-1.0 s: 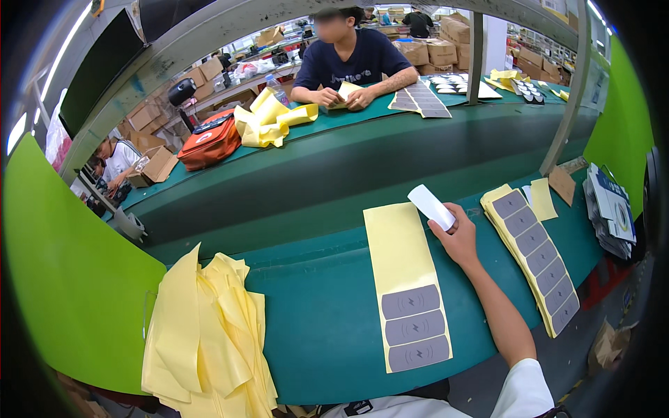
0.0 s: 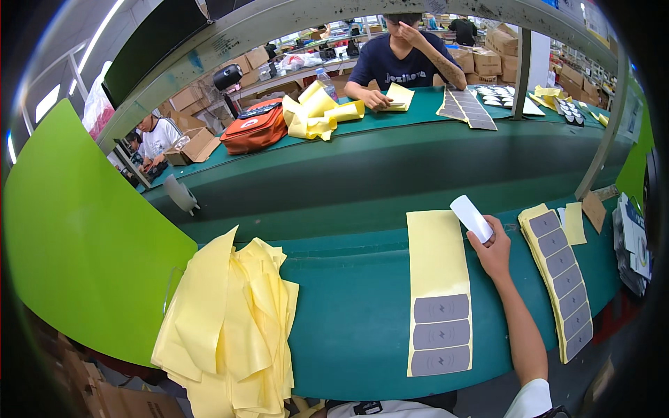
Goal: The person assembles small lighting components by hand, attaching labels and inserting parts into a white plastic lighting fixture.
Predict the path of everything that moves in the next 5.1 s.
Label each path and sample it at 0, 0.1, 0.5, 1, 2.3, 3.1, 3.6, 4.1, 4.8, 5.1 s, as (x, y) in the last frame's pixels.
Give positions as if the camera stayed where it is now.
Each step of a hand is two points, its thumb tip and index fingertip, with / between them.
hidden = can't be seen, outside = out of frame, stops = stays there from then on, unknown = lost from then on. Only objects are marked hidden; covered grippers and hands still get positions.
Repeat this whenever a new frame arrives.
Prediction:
gray adhesive label with white back: (471, 218) (471, 218) (470, 220) (455, 224) (453, 229) (423, 314) (436, 314) (439, 321) (402, 281) (404, 282)
white curved plastic lighting fixture: (180, 194) (180, 194) (180, 194) (180, 194) (274, 178) (390, 272) (387, 271) stops
left hand: outside outside outside outside (263, 182)/(258, 180) (356, 295)/(364, 251) (430, 340)/(444, 331) (412, 331)/(436, 324) (383, 305)/(418, 276) (382, 299)/(418, 275)
right hand: (469, 233)/(481, 217) (469, 233)/(481, 217) (469, 234)/(480, 218) (458, 241)/(470, 219) (457, 245)/(463, 226) (448, 309)/(433, 307) (444, 312)/(424, 330) (443, 298)/(433, 336) (431, 286)/(433, 260) (429, 289)/(429, 261)

